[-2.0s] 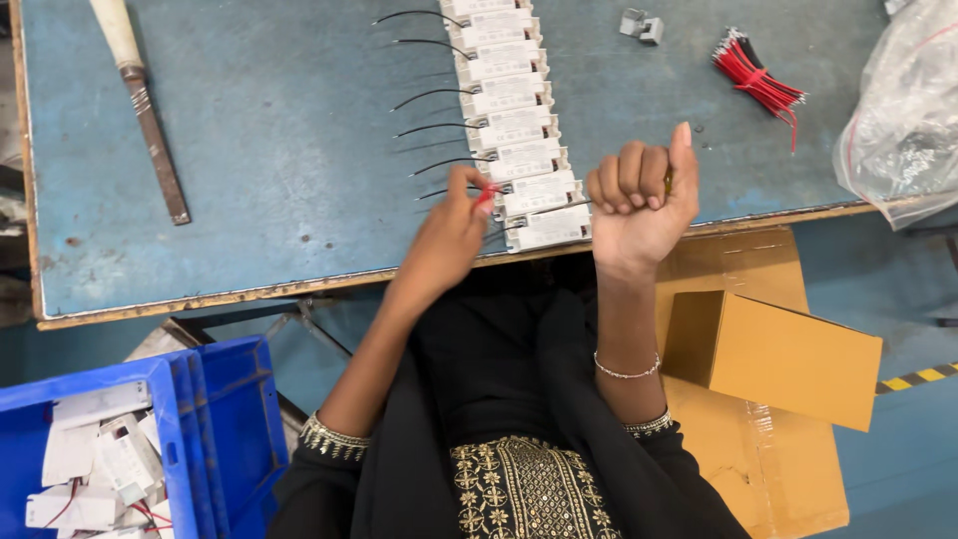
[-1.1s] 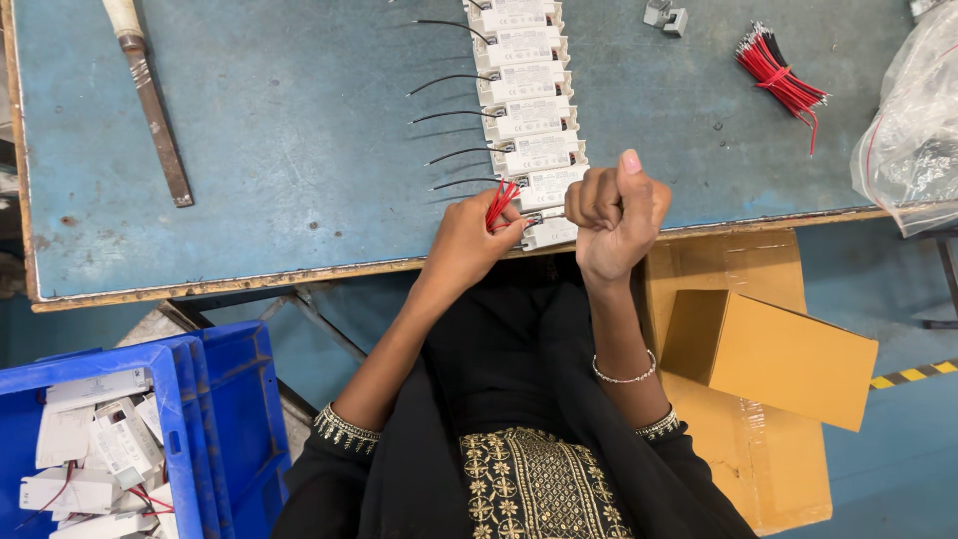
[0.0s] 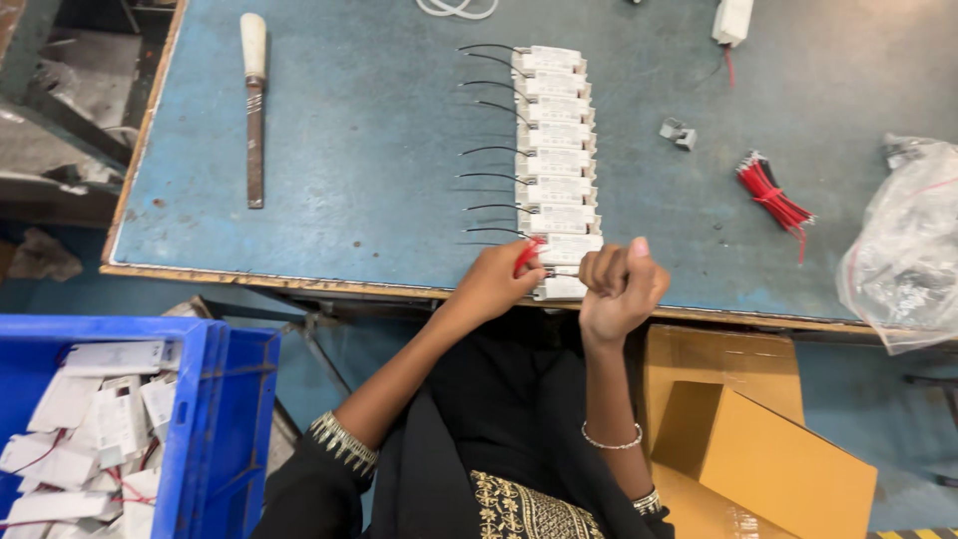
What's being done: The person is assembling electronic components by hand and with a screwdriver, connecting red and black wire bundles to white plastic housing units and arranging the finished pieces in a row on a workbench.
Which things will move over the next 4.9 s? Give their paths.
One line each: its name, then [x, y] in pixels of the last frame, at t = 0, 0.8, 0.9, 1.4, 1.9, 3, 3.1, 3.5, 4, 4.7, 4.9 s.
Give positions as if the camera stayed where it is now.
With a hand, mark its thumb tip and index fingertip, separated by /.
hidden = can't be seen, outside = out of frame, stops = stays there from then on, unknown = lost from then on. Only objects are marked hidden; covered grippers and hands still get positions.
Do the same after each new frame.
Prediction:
yellow-handled screwdriver: [590, 266] [586, 282] [586, 279] [593, 259] [630, 232] [604, 220] [602, 221] [603, 226] [590, 230] stops
small bunch of red wires: [527, 256] [522, 254] [533, 272] [540, 267] [531, 219] [539, 213] [536, 214] [546, 220] [540, 221] [503, 152] [531, 175]
left hand: [543, 272]/[531, 267] [544, 289]/[523, 255] [553, 313]/[529, 265] [561, 291]/[536, 268] [544, 220]/[538, 215] [545, 236]/[540, 234] [542, 239]/[537, 235] [550, 235]/[541, 234] [553, 238]/[543, 233] [507, 164]/[512, 174] [536, 182]/[528, 176]
right hand: [647, 245]/[622, 289] [643, 262]/[619, 304] [644, 257]/[621, 300] [658, 230]/[629, 275] [714, 195]/[672, 246] [650, 170]/[640, 225] [650, 172]/[639, 225] [654, 172]/[641, 226] [632, 189]/[621, 240] [623, 208]/[613, 257] [622, 203]/[613, 254]

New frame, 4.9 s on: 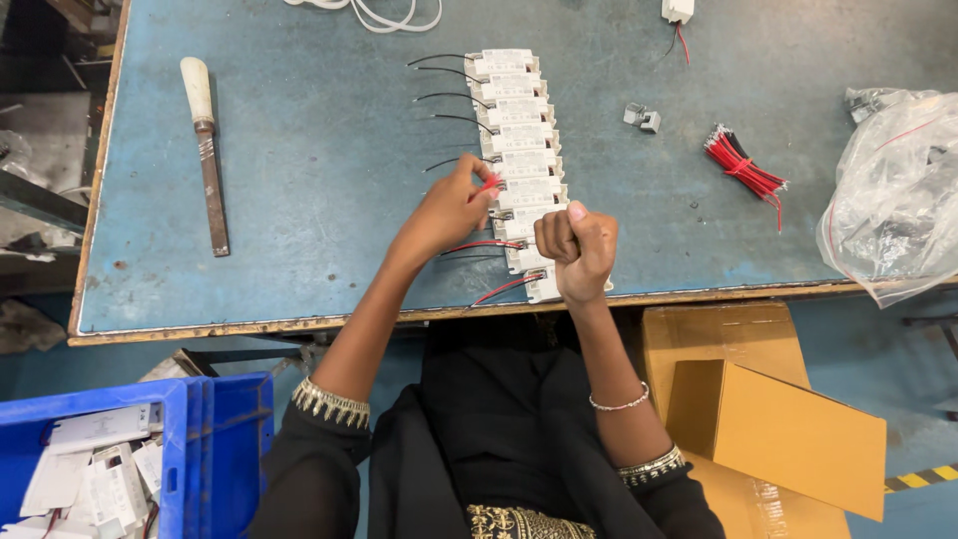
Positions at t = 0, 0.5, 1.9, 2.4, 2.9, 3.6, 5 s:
yellow-handled screwdriver: [548, 240] [546, 215] [551, 199] [529, 195] [534, 193] [540, 159] [539, 162]
small bunch of red wires: [488, 186] [483, 203] [479, 208] [483, 210] [493, 204] [482, 166] [492, 176]
left hand: [494, 192]/[485, 186] [493, 214]/[485, 216] [495, 219]/[489, 218] [497, 217]/[488, 218] [504, 212]/[493, 208] [491, 172]/[477, 167] [497, 189]/[486, 193]
right hand: [580, 208]/[578, 259] [574, 191]/[577, 241] [596, 148]/[595, 204] [552, 151]/[563, 201] [557, 146]/[567, 198] [572, 105]/[574, 160] [574, 109]/[576, 164]

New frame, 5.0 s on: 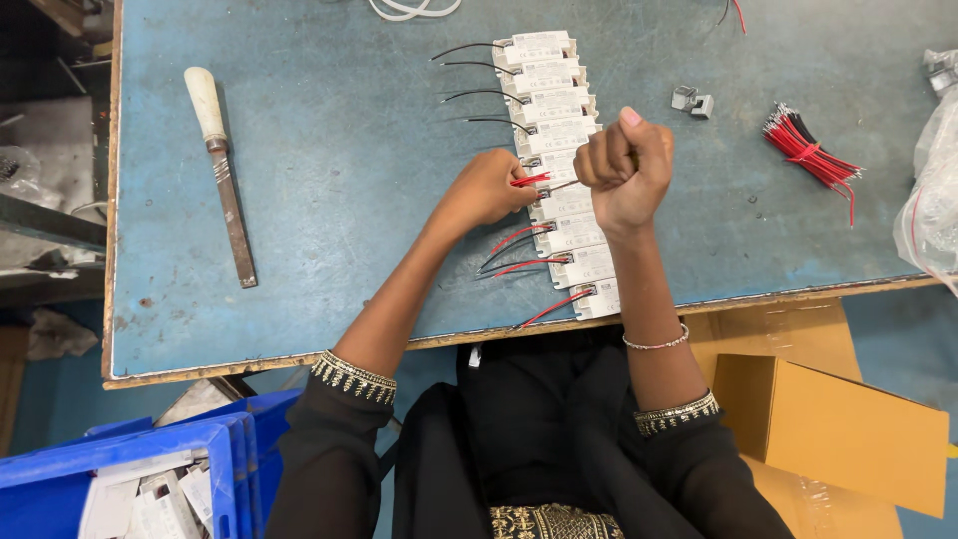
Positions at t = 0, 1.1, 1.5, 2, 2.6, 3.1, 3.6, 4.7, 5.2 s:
yellow-handled screwdriver: [590, 175] [583, 176] [581, 177] [586, 146] [567, 136] [567, 140] [561, 141] [565, 105] [563, 99]
small bunch of red wires: [527, 180] [527, 180] [538, 183] [495, 117] [513, 153] [513, 150] [515, 154] [434, 45] [515, 93]
left hand: [534, 195]/[520, 198] [533, 195]/[518, 200] [538, 193]/[525, 190] [496, 128]/[498, 139] [519, 163]/[508, 161] [521, 165]/[510, 164] [521, 169]/[507, 169] [440, 61]/[448, 61] [520, 104]/[508, 95]

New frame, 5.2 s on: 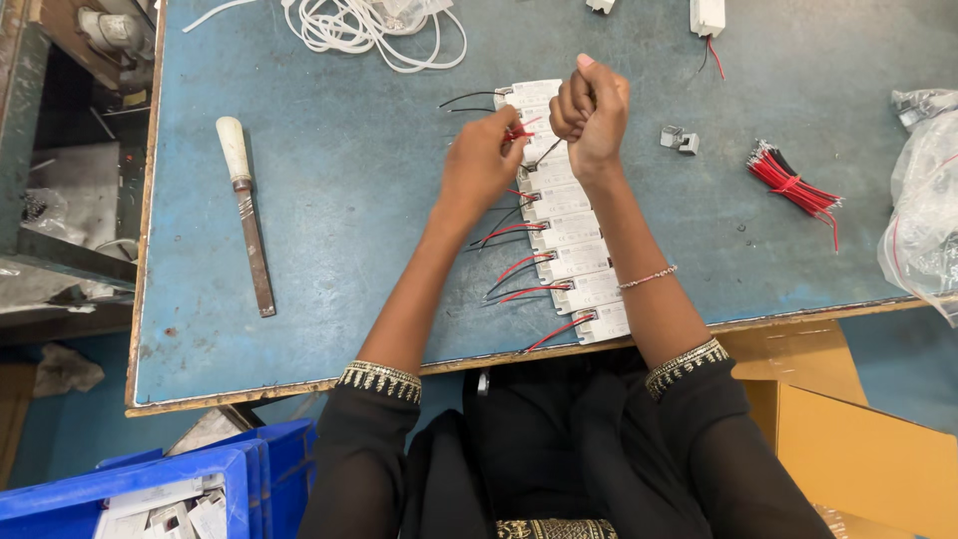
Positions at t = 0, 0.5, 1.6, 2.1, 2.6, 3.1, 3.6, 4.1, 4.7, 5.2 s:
yellow-handled screwdriver: [563, 138] [564, 141] [561, 144] [570, 103] [568, 107] [563, 107] [566, 109] [563, 109] [581, 85] [570, 66]
small bunch of red wires: [518, 133] [511, 148] [523, 156] [511, 114] [512, 120] [514, 123] [521, 130] [534, 128] [457, 99] [407, 71]
left hand: [523, 143]/[512, 135] [520, 161]/[511, 155] [530, 167]/[523, 164] [524, 112]/[514, 106] [515, 136]/[509, 138] [524, 139]/[515, 132] [525, 140]/[509, 148] [525, 133]/[520, 130] [479, 102]/[468, 117] [417, 65]/[411, 79]
right hand: [590, 57]/[598, 112] [589, 63]/[600, 115] [580, 68]/[594, 119] [597, 13]/[602, 71] [589, 24]/[599, 80] [582, 28]/[593, 80] [585, 28]/[596, 80] [577, 30]/[592, 80] [603, 11]/[608, 66] [557, 115]/[538, 63]

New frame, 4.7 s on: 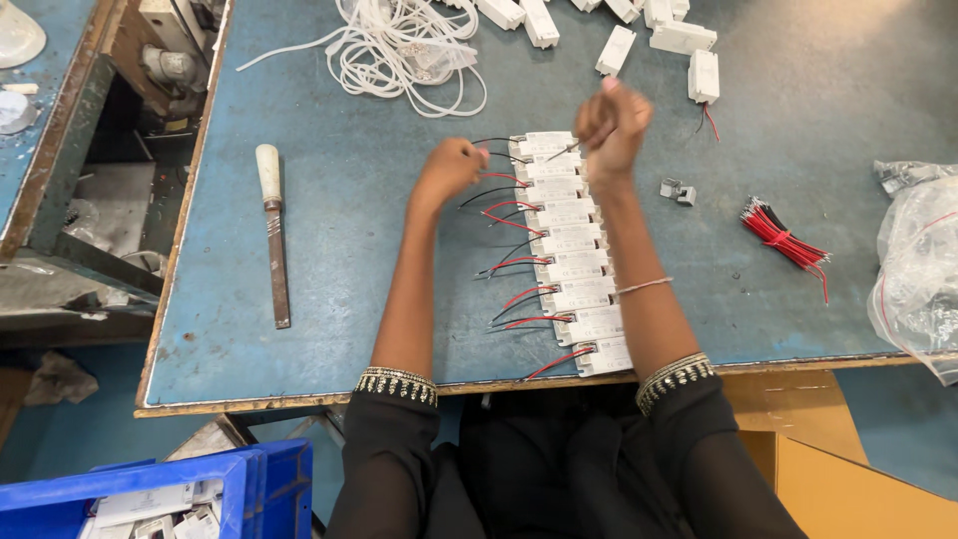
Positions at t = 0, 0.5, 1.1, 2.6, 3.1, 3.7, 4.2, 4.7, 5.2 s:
yellow-handled screwdriver: [579, 144] [571, 126] [617, 117] [687, 322] [666, 322] [662, 322] [673, 309] [807, 239] [759, 321]
small bunch of red wires: [467, 150] [423, 124] [425, 117] [580, 329] [579, 328] [583, 330] [591, 323] hidden hidden
tied red and black wire bundle: [781, 237] [781, 237] [781, 237] [781, 237] [781, 237] [781, 237] [781, 237] [775, 228] [687, 295]
white plastic housing unit: [545, 142] [542, 137] [576, 94] [642, 337] stops
white plastic housing unit: [549, 165] [548, 160] [578, 126] [647, 362] stops
left hand: [487, 154]/[476, 167] [433, 119]/[426, 131] [425, 112]/[436, 128] [596, 328]/[588, 326] [598, 329]/[588, 329] [598, 333]/[588, 331] [610, 326]/[597, 322] [570, 330]/[556, 300] [681, 309]/[666, 295]
right hand: [600, 83]/[604, 129] [558, 169]/[542, 123] [582, 157]/[597, 86] [773, 269]/[742, 325] [726, 272]/[712, 326] [707, 269]/[705, 322] [729, 255]/[722, 304] [769, 249]/[797, 234] [692, 331]/[693, 302]

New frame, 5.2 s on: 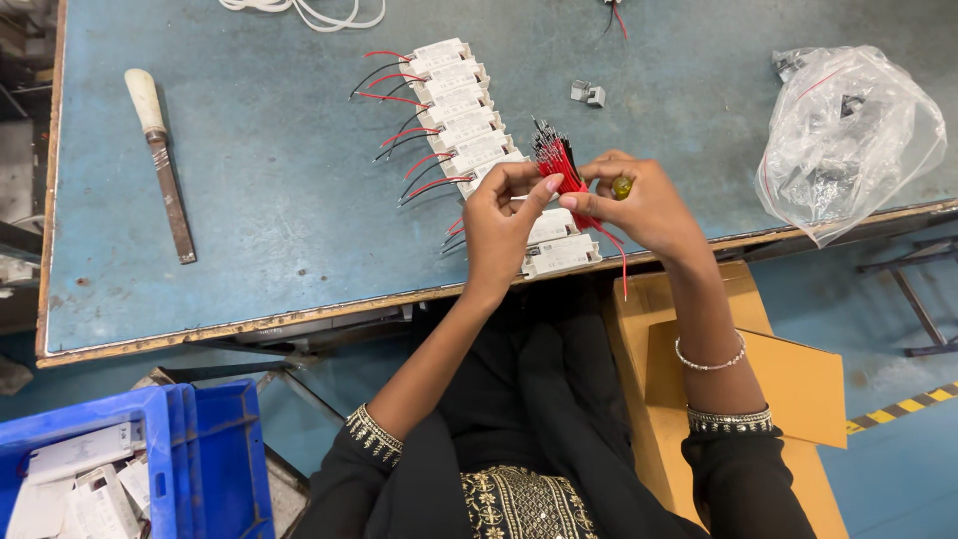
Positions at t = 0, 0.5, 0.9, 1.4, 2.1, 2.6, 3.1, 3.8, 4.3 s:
yellow-handled screwdriver: [620, 187] [612, 197] [611, 200] [600, 206] [689, 133] [591, 237] [580, 238] [568, 242] [611, 228]
tied red and black wire bundle: [564, 177] [558, 187] [560, 194] [555, 202] [653, 139] [629, 148] stops
single red wire: hidden hidden hidden hidden [479, 206] [510, 252] [516, 259] [521, 254] [525, 251]
left hand: [553, 184]/[543, 176] [535, 184]/[534, 184] [541, 190]/[536, 184] [526, 185]/[523, 185] [479, 208]/[477, 204] [523, 253]/[517, 245] [518, 258]/[507, 255] [526, 262]/[521, 257] [528, 255]/[519, 250]
right hand: [563, 203]/[569, 182] [556, 205]/[561, 195] [560, 203]/[559, 204] [549, 206]/[550, 217] [655, 117]/[684, 127] [646, 173]/[634, 228] [610, 184]/[611, 236] [588, 189]/[597, 237] [619, 196]/[628, 237]

